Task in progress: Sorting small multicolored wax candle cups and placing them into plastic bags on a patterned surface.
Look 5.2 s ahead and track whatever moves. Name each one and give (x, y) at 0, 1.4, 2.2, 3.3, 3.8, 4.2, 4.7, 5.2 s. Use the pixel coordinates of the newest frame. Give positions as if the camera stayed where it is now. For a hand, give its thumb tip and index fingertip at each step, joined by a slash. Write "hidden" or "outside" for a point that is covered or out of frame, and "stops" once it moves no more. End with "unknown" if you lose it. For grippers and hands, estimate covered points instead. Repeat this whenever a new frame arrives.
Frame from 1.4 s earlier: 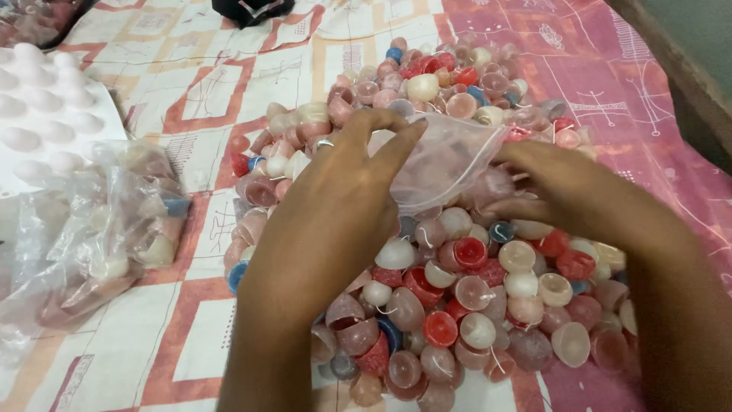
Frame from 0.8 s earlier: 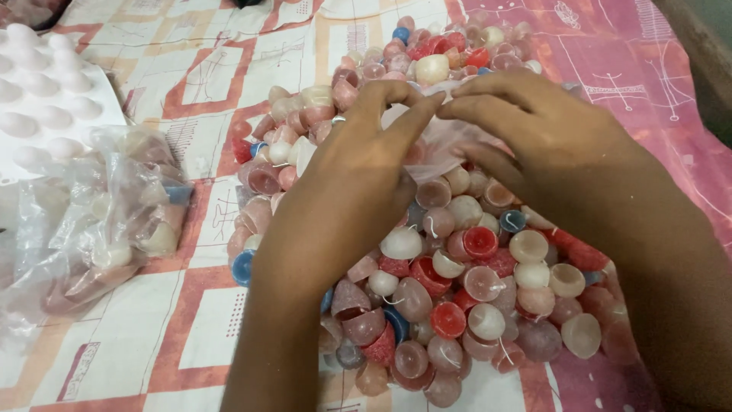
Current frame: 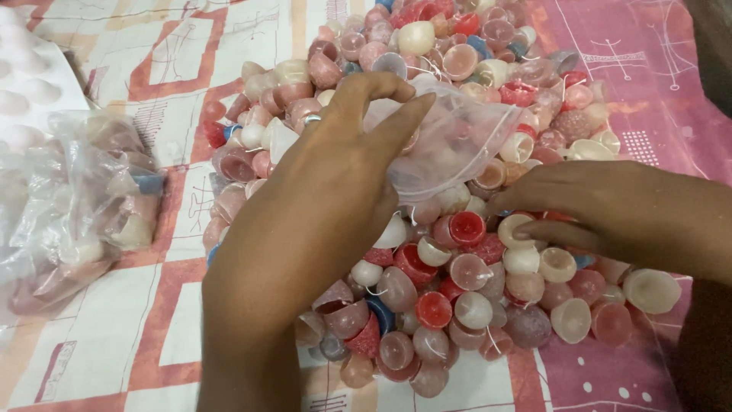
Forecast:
clear zip bag: (448, 140) (437, 139) (439, 142) (441, 143) (446, 144) (460, 154) stops
large cream wax cup: (652, 291) (652, 291) (652, 291) (652, 291) (652, 291) (652, 291) (659, 289) (686, 316)
left hand: (368, 189)/(424, 100) (354, 176)/(405, 100) (362, 172)/(398, 83) (357, 176)/(406, 107) (361, 178)/(414, 108) (369, 192)/(437, 119) (375, 188)/(438, 114) (364, 187)/(435, 111)
right hand: (521, 236)/(497, 199) (594, 132)/(607, 117) (544, 134)/(536, 112) (553, 184)/(541, 150) (551, 174)/(535, 142) (615, 177)/(595, 154) (678, 303)/(679, 271) (723, 337)/(715, 290)

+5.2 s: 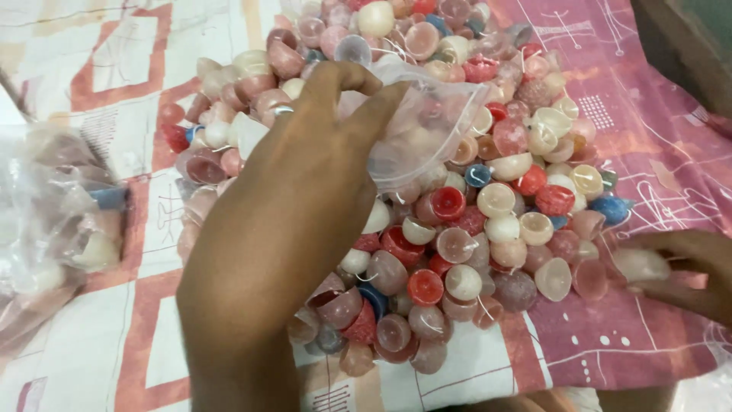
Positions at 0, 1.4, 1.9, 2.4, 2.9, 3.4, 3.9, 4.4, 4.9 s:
clear zip bag: (421, 126) (430, 124) (428, 122) (430, 124) (484, 78) (468, 71) (471, 99) (458, 105) (466, 125)
large cream wax cup: (640, 265) hidden hidden hidden (483, 147) hidden hidden hidden hidden
white wax cup: (376, 216) hidden (393, 244) (403, 135) (511, 114) hidden hidden hidden hidden
left hand: (330, 171)/(391, 88) (361, 179)/(399, 77) (353, 170)/(397, 81) (363, 164)/(402, 109) (412, 31)/(356, 10) (421, 64)/(386, 74) (417, 77)/(391, 101) (450, 134)/(439, 96) (431, 104)/(427, 92)
right hand: (673, 281)/(664, 239) (418, 245)/(406, 208) (400, 272)/(413, 212) (465, 158)/(460, 106) outside (530, 52)/(549, 28) (509, 99)/(518, 84) (499, 116)/(505, 98) (498, 114)/(496, 98)

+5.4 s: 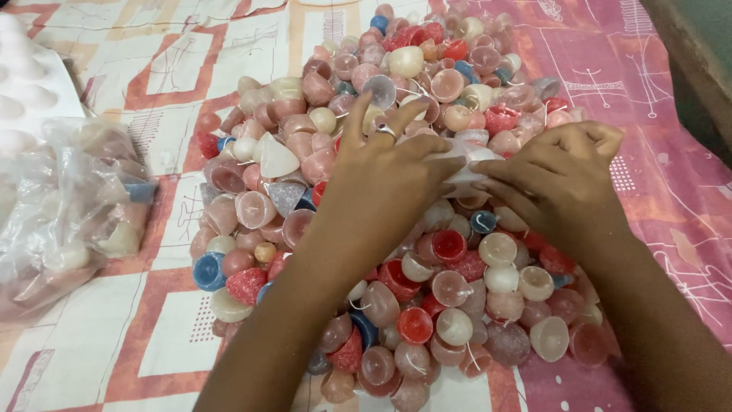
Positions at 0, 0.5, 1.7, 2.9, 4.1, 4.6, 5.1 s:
left hand: (451, 188)/(459, 161) (432, 183)/(446, 180) (433, 186)/(439, 176) (41, 276)/(31, 276) (124, 244)/(98, 215) outside/(532, 410) outside
right hand: (483, 188)/(485, 167) (482, 187)/(470, 166) (480, 189)/(470, 161) (549, 154)/(552, 146) (644, 188)/(642, 168) outside outside

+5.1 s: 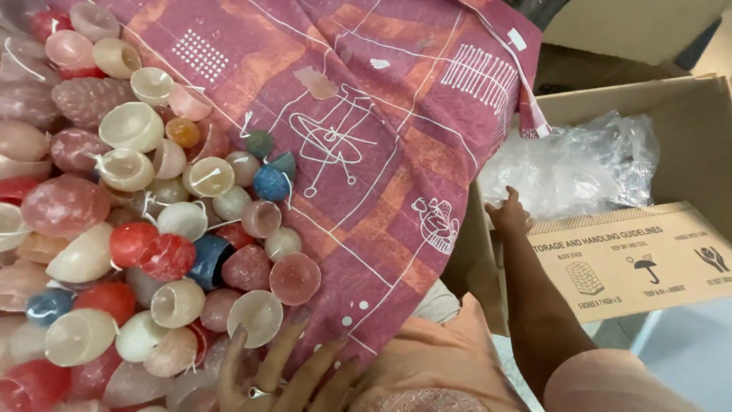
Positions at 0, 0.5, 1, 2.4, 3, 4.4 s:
clear zip bag: hidden (538, 174) (553, 160) outside outside outside
left hand: (343, 379)/(344, 361) (339, 373)/(339, 351) (298, 387)/(302, 364) outside outside outside
right hand: (483, 207)/(510, 187) (540, 180)/(537, 182) (570, 176)/(555, 175) outside outside outside

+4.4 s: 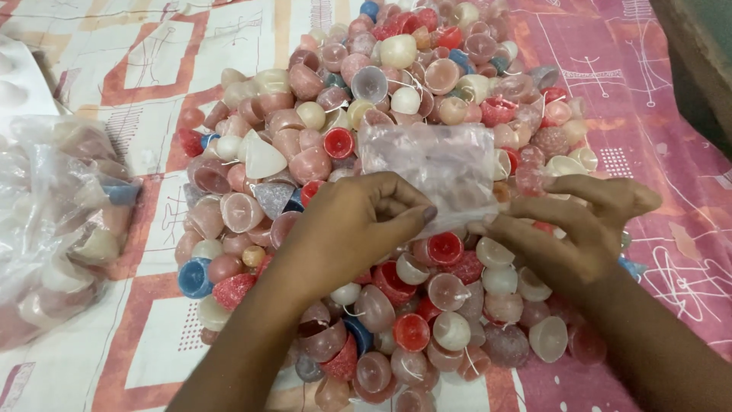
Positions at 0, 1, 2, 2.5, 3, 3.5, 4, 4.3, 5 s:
clear zip bag: (432, 177) (443, 154) (483, 210) (489, 220) (459, 135) (446, 122) (445, 122) (418, 91) (449, 127)
smooth red wax cup: (445, 247) (445, 247) (445, 247) (445, 247) (445, 247) (445, 247) (445, 247) (445, 247) (456, 200)
left hand: (427, 219)/(421, 217) (403, 207)/(427, 187) (538, 330)/(537, 302) (537, 340)/(557, 304) (351, 181)/(414, 90) (344, 148)/(404, 80) (355, 164)/(411, 83) (322, 132)/(377, 37) (357, 154)/(419, 81)
right hand: (482, 231)/(497, 223) (482, 260)/(490, 254) (585, 259)/(567, 235) unknown

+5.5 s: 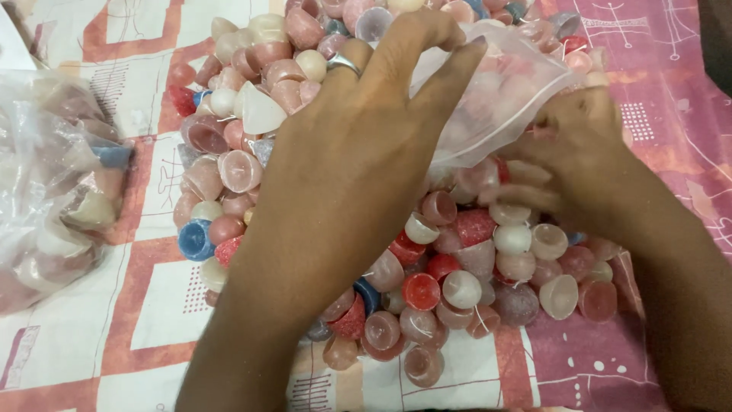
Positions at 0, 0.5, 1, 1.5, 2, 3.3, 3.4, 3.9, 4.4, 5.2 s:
clear zip bag: (494, 94) (502, 98) (502, 100) (503, 101) (503, 101) (401, 35) (396, 31) (412, 43) (467, 100) (449, 96)
textured red wax cup: (474, 225) (474, 225) (474, 225) (463, 236) (471, 234) hidden hidden hidden hidden hidden
smooth red wax cup: (499, 171) (475, 176) stops
left hand: (396, 124)/(470, 40) (399, 121)/(467, 47) (407, 130)/(467, 61) (404, 131)/(467, 62) (404, 139)/(470, 69) (413, 131)/(471, 36) (406, 127)/(476, 34) (410, 121)/(455, 54) (408, 127)/(471, 47) (402, 132)/(467, 48)
right hand: (489, 219)/(483, 167) (504, 239)/(476, 183) (490, 240)/(485, 202) (492, 268)/(486, 235) (476, 260)/(481, 198) (410, 122)/(404, 116) (399, 106)/(396, 92) (422, 117)/(403, 97) (499, 290)/(475, 248) (514, 135)/(543, 42)

